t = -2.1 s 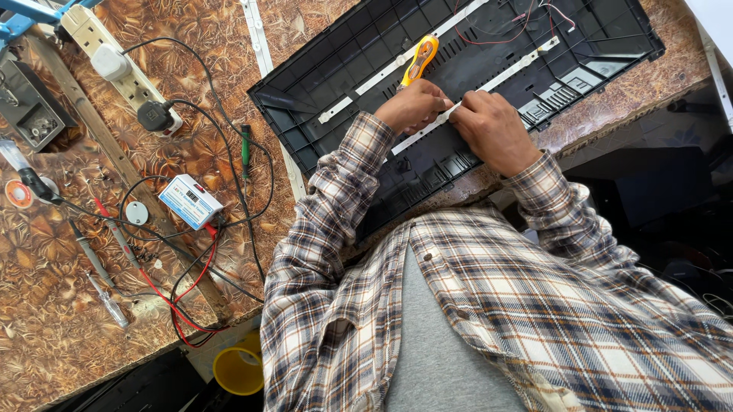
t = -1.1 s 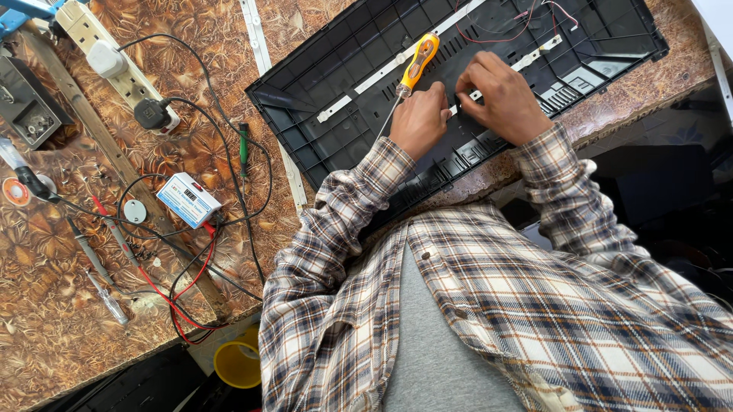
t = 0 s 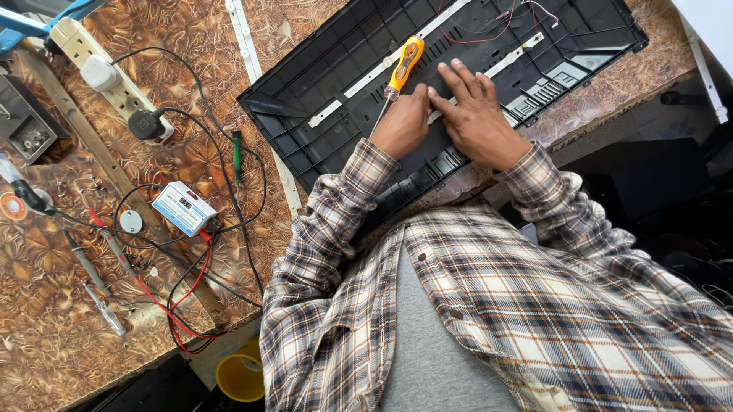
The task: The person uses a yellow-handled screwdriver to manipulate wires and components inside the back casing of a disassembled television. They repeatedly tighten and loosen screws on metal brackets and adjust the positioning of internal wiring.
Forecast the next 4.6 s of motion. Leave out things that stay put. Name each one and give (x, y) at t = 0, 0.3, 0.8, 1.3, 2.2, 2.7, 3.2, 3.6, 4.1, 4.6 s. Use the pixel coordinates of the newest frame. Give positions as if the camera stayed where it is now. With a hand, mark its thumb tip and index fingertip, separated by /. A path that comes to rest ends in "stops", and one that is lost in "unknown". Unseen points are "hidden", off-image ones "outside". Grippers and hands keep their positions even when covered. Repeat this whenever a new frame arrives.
red and black wire with plug: (487, 27) (487, 27) (487, 27) (487, 27) (487, 27) (487, 27) (487, 27) (487, 27) (487, 27) outside
white wire with connectors: (541, 8) (541, 8) (541, 8) (541, 8) (541, 8) (541, 8) (538, 4) outside outside outside
left hand: (425, 108)/(423, 109) (390, 122)/(397, 122) (394, 171)/(397, 160) (394, 152)/(391, 150) (414, 164)/(410, 172) (413, 166)/(411, 174) (401, 175)/(401, 185) (420, 175)/(420, 185) (542, 27)/(549, 32) (525, 9)/(518, 6)
right hand: (450, 117)/(429, 91) (465, 96)/(455, 64) (425, 140)/(419, 138) (406, 165)/(402, 142) (483, 65)/(496, 77) (489, 75)/(519, 85) (548, 22)/(549, 25) (561, 15)/(559, 12) (567, 28)/(574, 27) (557, 47)/(562, 41)

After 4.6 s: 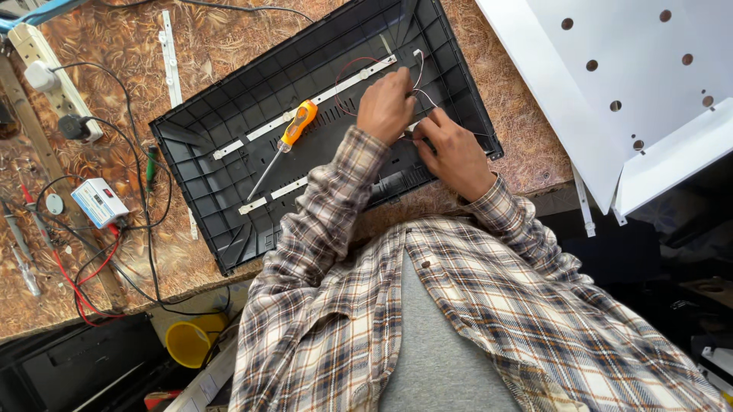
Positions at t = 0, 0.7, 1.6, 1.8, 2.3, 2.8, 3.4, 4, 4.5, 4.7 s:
red and black wire with plug: (378, 69) (372, 81) (291, 98) (287, 99) (298, 80) (351, 73) stops
left hand: (412, 97)/(406, 93) (383, 109)/(383, 110) (238, 114)/(242, 110) (234, 115)/(237, 111) (241, 122)/(216, 109) (405, 137)/(400, 125) (422, 138)/(414, 140) (434, 126)/(431, 129) (397, 96)/(383, 84) (375, 93)/(371, 93)
right hand: (419, 143)/(421, 139) (429, 132)/(430, 129) (435, 124)/(433, 124) (444, 114)/(441, 117) (447, 109)/(447, 113) (439, 112)/(440, 100) (477, 99)/(471, 98) (444, 108)/(438, 91) (428, 101)/(423, 104) (426, 103)/(421, 105)

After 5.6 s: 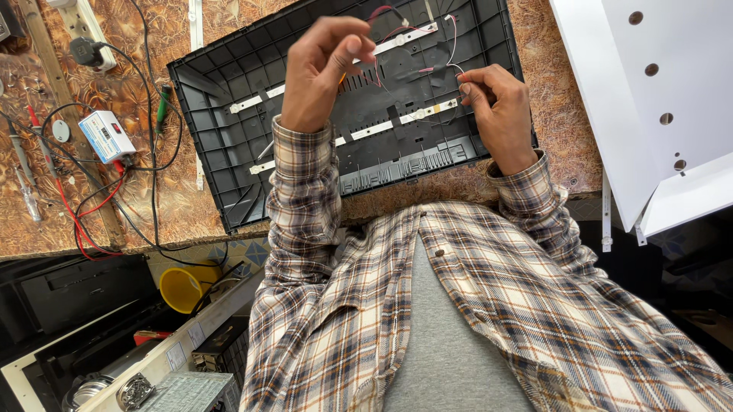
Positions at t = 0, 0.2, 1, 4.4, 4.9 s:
red and black wire with plug: (376, 23) (397, 41) stops
white wire with connectors: (451, 64) (451, 64) (452, 65) (428, 59) (428, 59)
white LED strip: (366, 56) (366, 56) (366, 50) (319, 73) (320, 66)
left hand: (356, 37)/(365, 33) (337, 38)/(352, 37) (371, 53)/(365, 48) (427, 24)/(436, 25) (423, 23)/(435, 22)

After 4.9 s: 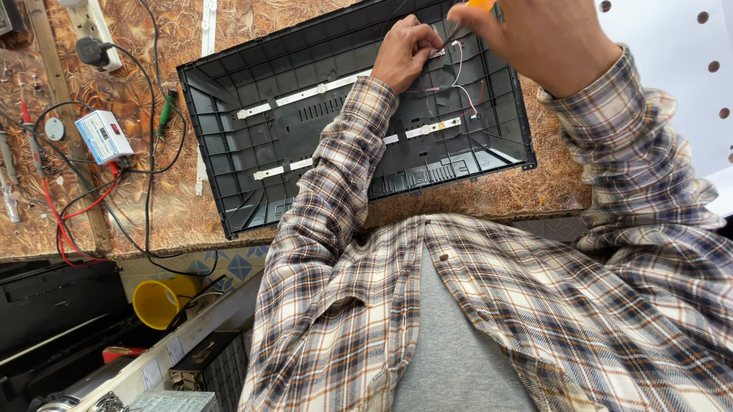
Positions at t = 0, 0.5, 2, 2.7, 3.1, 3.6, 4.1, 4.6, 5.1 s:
red and black wire with plug: (404, 65) (404, 65) (404, 65) (399, 84) (409, 45) (448, 8) outside (437, 19) (437, 19)
white LED strip: (342, 81) (342, 83) (365, 75) (363, 68) (359, 69) (363, 70) (362, 72) stops
left hand: (426, 50)/(437, 50) (435, 53)/(437, 51) (370, 80)/(358, 67) (363, 72)/(363, 61) (362, 71)/(363, 61) (360, 74)/(364, 66) stops

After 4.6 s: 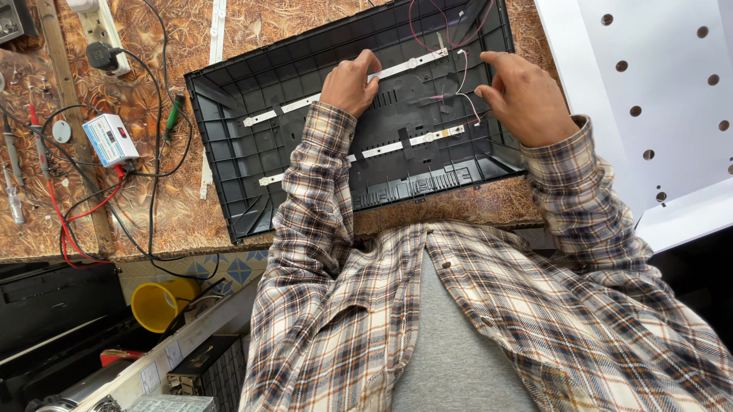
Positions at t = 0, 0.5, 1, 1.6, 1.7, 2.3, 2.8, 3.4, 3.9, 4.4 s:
yellow-handled screwdriver: hidden hidden (537, 125) (645, 127) (582, 144) (527, 149) (515, 134) (542, 114) (550, 91) outside
white LED strip: (371, 78) (373, 82) (348, 92) stops
left hand: (372, 78)/(374, 72) (376, 82)/(376, 75) (397, 82)/(414, 71) (396, 98)/(406, 77) (400, 100)/(410, 79) (398, 97)/(407, 77) (404, 90)/(416, 68) (408, 77)/(422, 60) (413, 74)/(426, 61) (431, 67)/(425, 60)
right hand: (478, 91)/(483, 57) (496, 102)/(499, 77) (535, 140)/(539, 119) (668, 153)/(681, 139) (618, 166)/(635, 159) (556, 165)/(566, 165) (536, 158)/(547, 160) (569, 132)/(583, 132) (581, 102)/(599, 98) outside

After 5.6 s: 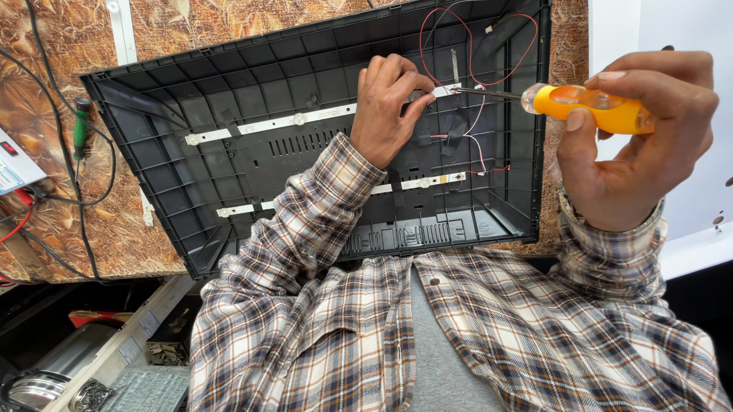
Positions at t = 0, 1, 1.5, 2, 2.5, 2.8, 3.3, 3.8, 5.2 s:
yellow-handled screwdriver: (564, 102) (510, 90) (496, 102) (507, 96) (510, 90) (512, 89) (507, 104) (512, 79) (636, 214)
right hand: (581, 104)/(612, 83) (541, 88)/(513, 50) (501, 97)/(524, 72) (498, 88)/(530, 50) (524, 93)/(514, 69) (529, 76)/(534, 65) (532, 123)/(494, 101) (540, 67)/(537, 62) (671, 235)/(664, 224)

